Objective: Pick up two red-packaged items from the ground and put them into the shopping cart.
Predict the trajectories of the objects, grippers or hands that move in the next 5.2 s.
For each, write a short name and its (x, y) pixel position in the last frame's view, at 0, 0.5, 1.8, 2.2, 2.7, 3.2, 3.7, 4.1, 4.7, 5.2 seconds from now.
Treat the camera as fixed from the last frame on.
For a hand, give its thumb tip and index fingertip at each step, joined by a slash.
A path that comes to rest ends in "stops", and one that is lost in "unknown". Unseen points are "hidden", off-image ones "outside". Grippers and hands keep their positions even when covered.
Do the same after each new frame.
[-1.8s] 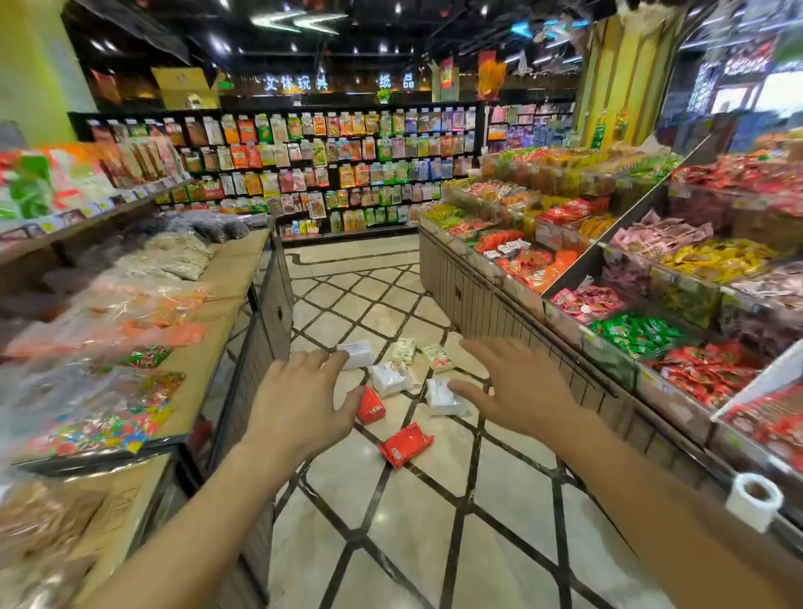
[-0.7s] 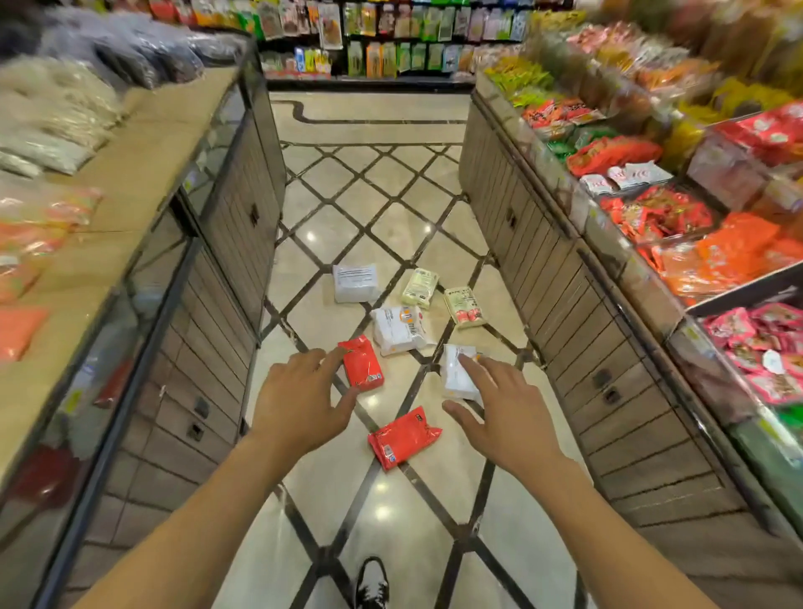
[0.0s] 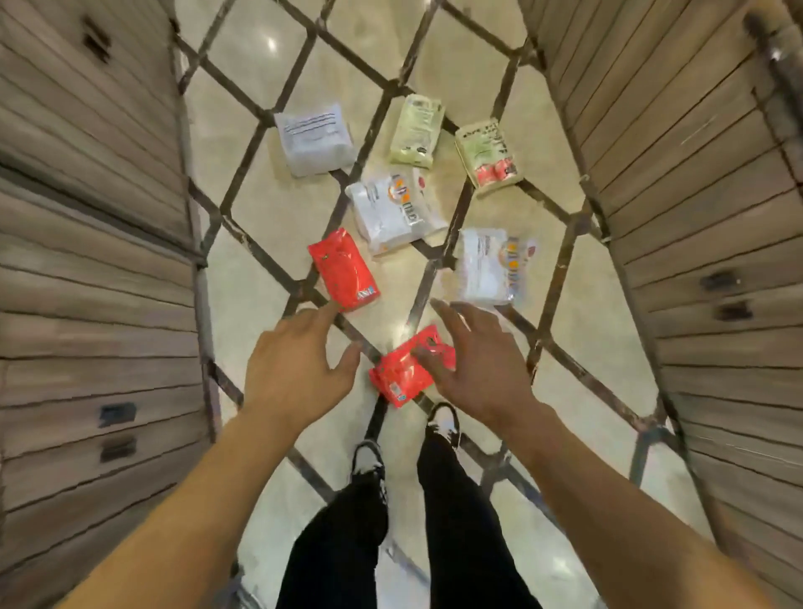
red plastic package: (344, 269) (344, 269) (375, 236) outside hidden hidden hidden hidden hidden hidden
red plastic package with crumpled top: (408, 368) (408, 368) (468, 278) outside hidden hidden hidden hidden hidden hidden
left hand: (357, 344)/(336, 310) (370, 319)/(364, 307) (379, 250)/(364, 244) outside unknown
right hand: (416, 345)/(434, 302) (405, 358)/(423, 346) (471, 255)/(489, 261) unknown

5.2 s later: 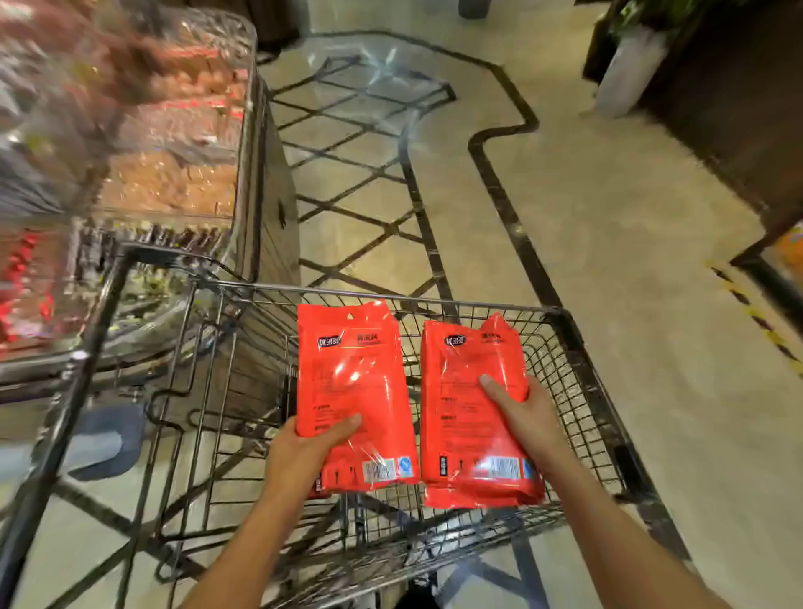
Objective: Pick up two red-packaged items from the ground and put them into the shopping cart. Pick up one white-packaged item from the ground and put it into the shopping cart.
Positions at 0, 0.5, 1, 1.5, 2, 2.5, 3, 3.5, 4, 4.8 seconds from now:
red plastic package: (355, 396) (374, 398) (367, 403) (356, 397) (356, 397) hidden hidden hidden hidden hidden
red plastic package with crumpled top: (478, 411) (444, 404) (428, 412) (417, 394) (417, 394) hidden hidden hidden hidden hidden
left hand: (368, 427)/(343, 418) (377, 411)/(360, 419) (372, 413)/(341, 416) (382, 362)/(358, 347) outside unknown
right hand: (480, 382)/(494, 379) (443, 388)/(459, 384) (424, 390)/(452, 391) (404, 328)/(422, 308) outside unknown

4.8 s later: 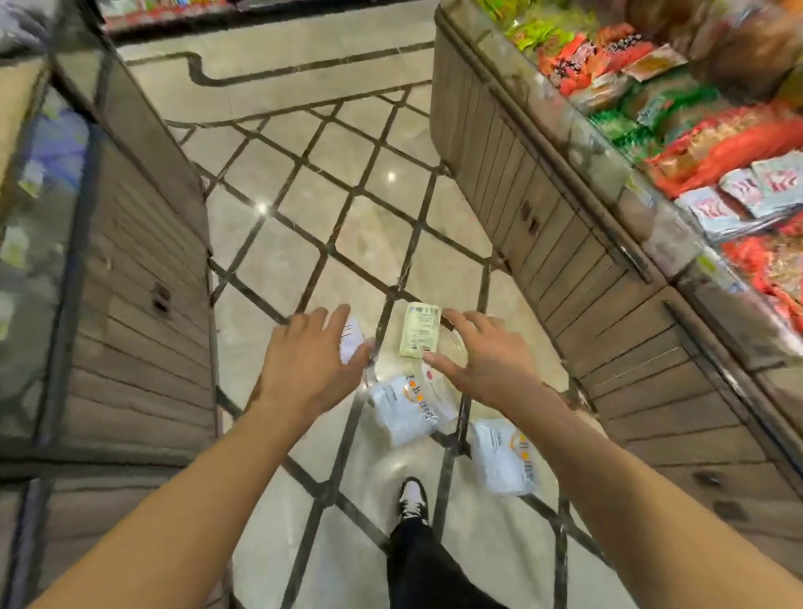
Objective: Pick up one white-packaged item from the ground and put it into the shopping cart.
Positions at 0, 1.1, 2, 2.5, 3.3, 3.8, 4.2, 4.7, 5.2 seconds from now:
white tohome plastic bowl pack: (412, 404) (411, 405) (407, 403) (508, 378) hidden hidden hidden hidden hidden
left hand: (371, 343)/(341, 318) (404, 390)/(396, 368) (400, 393)/(387, 380) (500, 362)/(481, 329) unknown
right hand: (425, 351)/(447, 309) (409, 413)/(439, 421) (416, 406)/(449, 409) (525, 390)/(562, 402) unknown

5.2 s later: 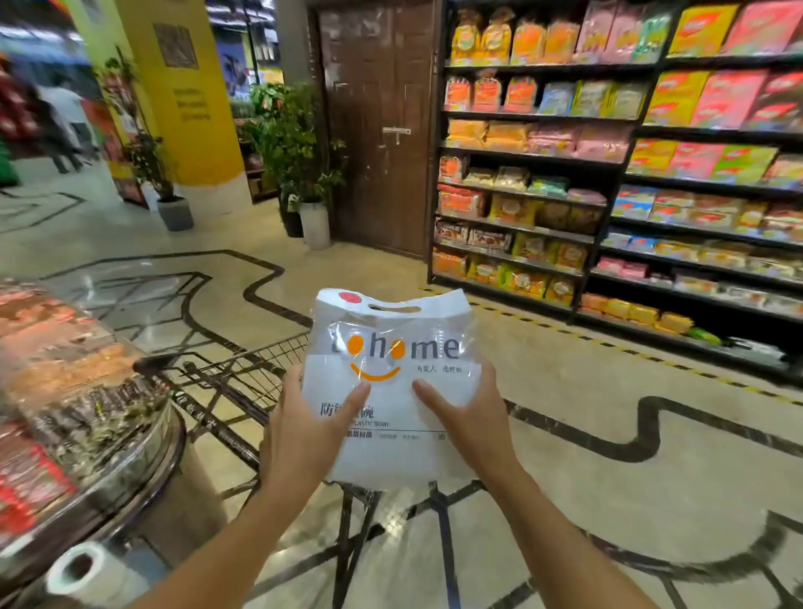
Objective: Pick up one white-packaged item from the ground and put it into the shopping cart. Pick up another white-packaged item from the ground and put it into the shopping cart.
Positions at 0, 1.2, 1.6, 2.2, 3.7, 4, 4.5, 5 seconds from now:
white tohome plastic bowl pack: (391, 387) (334, 361) (342, 386) (356, 383) hidden hidden hidden hidden
left hand: (365, 383)/(318, 369) (330, 385)/(303, 396) (340, 411)/(317, 429) (310, 365)/(280, 363) unknown
right hand: (414, 384)/(459, 359) (345, 362)/(352, 341) (351, 388)/(354, 371) (320, 365)/(317, 351) unknown

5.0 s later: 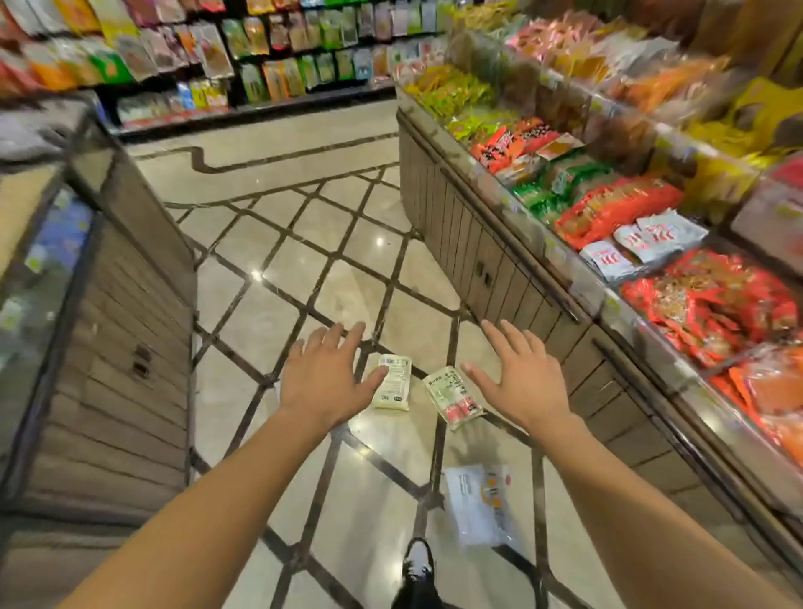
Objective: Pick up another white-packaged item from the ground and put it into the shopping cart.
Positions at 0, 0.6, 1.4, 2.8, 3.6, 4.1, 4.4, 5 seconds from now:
white tohome plastic bowl pack: (481, 504) (481, 504) (482, 499) outside hidden hidden hidden hidden
left hand: (386, 362)/(359, 318) (460, 440)/(457, 418) (481, 476)/(475, 466) outside unknown
right hand: (464, 359)/(486, 319) (487, 449)/(513, 444) (492, 516)/(506, 538) unknown

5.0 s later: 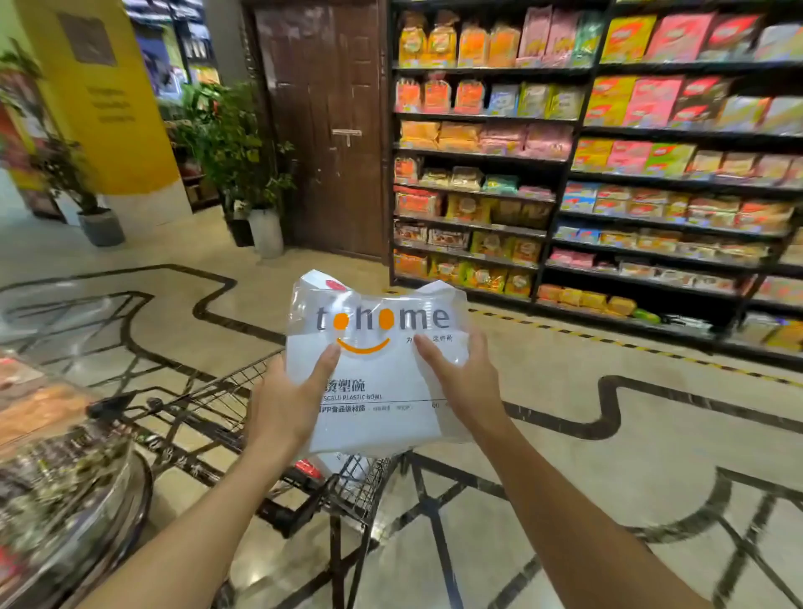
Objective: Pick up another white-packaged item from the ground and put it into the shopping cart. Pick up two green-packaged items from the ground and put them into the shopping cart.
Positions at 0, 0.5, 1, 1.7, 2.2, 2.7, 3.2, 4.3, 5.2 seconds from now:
white tohome plastic bowl pack: (379, 365) (345, 334) (315, 363) (329, 405) (336, 393) (332, 374) hidden hidden hidden
left hand: (333, 345)/(316, 370) (316, 336)/(303, 359) (292, 374)/(282, 394) (310, 425)/(294, 449) (311, 399)/(292, 403) (187, 367)/(131, 381) unknown
right hand: (420, 339)/(452, 333) (366, 319)/(389, 310) (328, 350)/(342, 340) (330, 393)/(341, 382) (328, 386)/(330, 372) (232, 335)/(212, 316) outside unknown

